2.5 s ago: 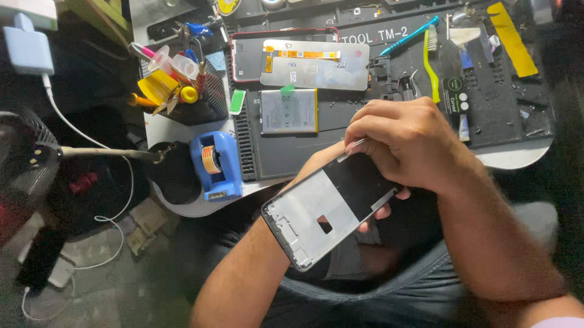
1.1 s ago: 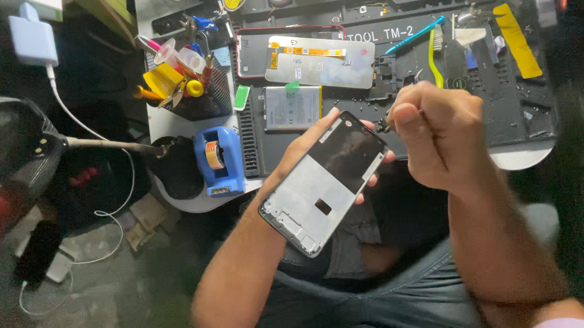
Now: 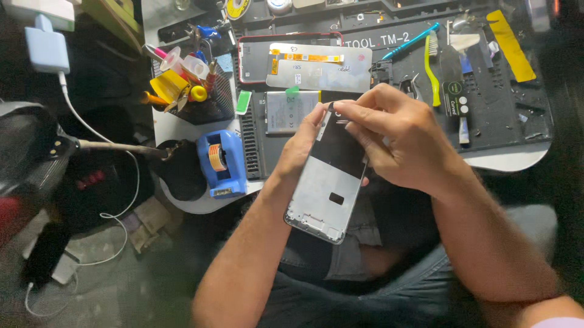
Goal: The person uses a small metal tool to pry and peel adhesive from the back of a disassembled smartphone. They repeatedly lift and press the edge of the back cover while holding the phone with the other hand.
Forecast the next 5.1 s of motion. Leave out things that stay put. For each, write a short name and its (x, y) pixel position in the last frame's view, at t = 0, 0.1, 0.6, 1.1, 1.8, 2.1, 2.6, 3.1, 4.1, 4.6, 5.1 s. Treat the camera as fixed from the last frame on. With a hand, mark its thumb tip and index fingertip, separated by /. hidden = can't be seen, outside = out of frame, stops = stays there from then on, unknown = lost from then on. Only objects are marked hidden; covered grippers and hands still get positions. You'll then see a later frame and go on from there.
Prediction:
small thin metal tool: (343, 122) (341, 121) (338, 124) (339, 123) (333, 132) (337, 125) (335, 124) (335, 122) (333, 126) stops
left hand: (325, 105)/(363, 128) (346, 125)/(352, 102) (330, 107)/(360, 104) (332, 108)/(355, 121) (336, 110)/(359, 112) (333, 108)/(361, 117) (331, 107)/(361, 124) (331, 108)/(358, 121) (334, 107)/(360, 122) (334, 107)/(359, 119) (334, 108)/(358, 125)
right hand: (350, 126)/(336, 106) (351, 122)/(338, 111) (343, 124)/(349, 125) (342, 119)/(347, 120) (336, 125)/(340, 137) (343, 119)/(347, 122) (342, 118)/(343, 121) (341, 117)/(344, 120) (338, 119)/(342, 125) (336, 121)/(339, 127) (336, 124)/(339, 128)

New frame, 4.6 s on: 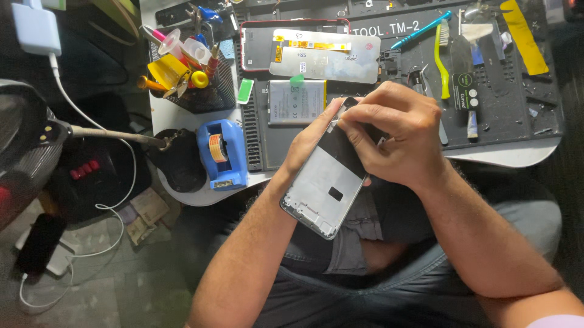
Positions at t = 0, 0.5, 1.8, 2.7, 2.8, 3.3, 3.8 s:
black and silver phone frame: (329, 169) (330, 168) (330, 167) (331, 169) (330, 169) (331, 182) (331, 182)
small thin metal tool: (337, 121) (337, 120) (336, 120) (336, 122) (335, 122) (361, 127) (362, 136)
left hand: (340, 97)/(365, 111) (340, 98)/(363, 117) (339, 99)/(361, 107) (342, 94)/(369, 106) (339, 98)/(363, 112) (339, 110)/(363, 130) (344, 110)/(369, 130)
right hand: (342, 112)/(346, 118) (342, 115)/(345, 119) (342, 112)/(347, 115) (342, 116)/(345, 120) (340, 117)/(343, 121) (346, 139)/(345, 111) (354, 122)/(351, 135)

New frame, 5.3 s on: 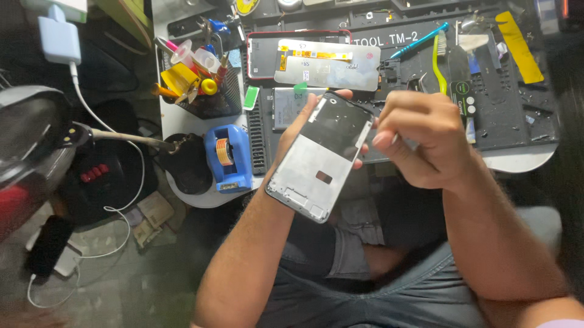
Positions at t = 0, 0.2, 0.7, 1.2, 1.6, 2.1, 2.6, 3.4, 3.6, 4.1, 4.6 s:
black and silver phone frame: (320, 156) (319, 148) (322, 151) (344, 184) (342, 187) (342, 155) (340, 167) stops
small thin metal tool: hidden (384, 160) hidden hidden hidden (347, 109) (347, 118) (336, 123) (335, 122) (336, 121) (334, 127)
left hand: (316, 96)/(352, 100) (301, 91)/(343, 87) (296, 95)/(337, 89) (327, 121)/(364, 115) (325, 121)/(368, 121) (324, 90)/(353, 74) (336, 101)/(366, 89) (335, 107)/(363, 98) stops
right hand: (385, 127)/(383, 136) (364, 173)/(382, 169) (361, 164)/(354, 156) (341, 134)/(341, 131) (333, 154)/(346, 137) (357, 108)/(346, 96) (350, 111)/(355, 112) (339, 119)/(342, 121) (341, 117)/(344, 119) (338, 120)/(344, 121) (337, 122)/(339, 127)

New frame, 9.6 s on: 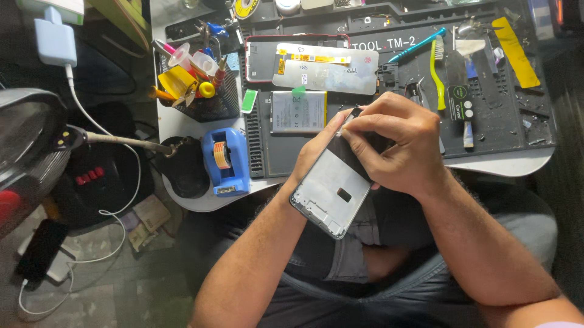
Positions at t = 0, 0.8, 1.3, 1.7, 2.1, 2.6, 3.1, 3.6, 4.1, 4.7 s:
black and silver phone frame: (339, 173) (338, 173) (340, 173) (340, 175) (339, 173) (338, 174) (337, 172) (343, 174) (350, 191) (350, 169)
small thin metal tool: (341, 130) (341, 131) (339, 134) (338, 136) (343, 131) (339, 134) (334, 137) (359, 129) (377, 154) (394, 144)
left hand: (343, 112)/(368, 107) (343, 112)/(366, 109) (343, 113)/(363, 111) (343, 113)/(365, 111) (342, 114)/(364, 109) (342, 110)/(365, 109) (342, 109)/(364, 120) (348, 111)/(379, 114) (380, 139)/(393, 121) (342, 112)/(371, 101)
right hand: (346, 127)/(347, 128) (343, 127)/(345, 130) (341, 131)/(344, 134) (340, 130)/(343, 135) (346, 128)/(348, 132) (341, 130)/(344, 133) (336, 132)/(338, 137) (359, 127)/(364, 126) (362, 135)/(355, 147) (370, 136)/(367, 138)

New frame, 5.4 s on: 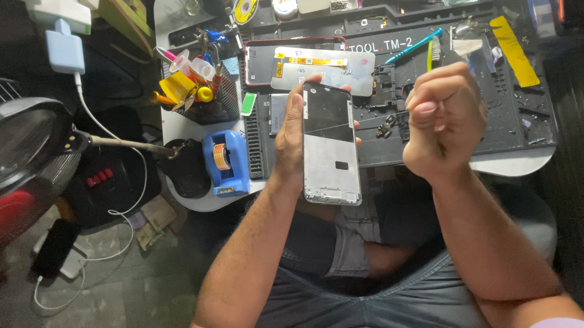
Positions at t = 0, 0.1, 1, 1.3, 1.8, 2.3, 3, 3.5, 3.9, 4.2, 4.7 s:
black and silver phone frame: (330, 144) (331, 143) (343, 191) (341, 188) (332, 151) (342, 164) (348, 182) (344, 170) (327, 144) (328, 139) (328, 134)
small thin metal tool: hidden hidden (369, 162) (377, 154) (380, 156) (382, 159) (383, 170) (388, 166) (391, 163) (393, 162) hidden
left hand: (297, 97)/(319, 80) (297, 97)/(320, 81) (360, 134)/(380, 130) (354, 117)/(379, 120) (316, 97)/(341, 86) (330, 103)/(358, 97) (355, 122)/(373, 110) (342, 111)/(362, 88) (315, 98)/(336, 74) (306, 95)/(321, 64) (303, 95)/(321, 69)
right hand: (421, 102)/(414, 105) (426, 96)/(414, 104) (341, 149)/(334, 153) (355, 143)/(351, 146) (383, 126)/(380, 129) (344, 142)/(338, 139) (336, 144)/(339, 151) (345, 140)/(346, 147) (385, 134)/(376, 137) (353, 157)/(357, 170) (364, 184)/(351, 180)

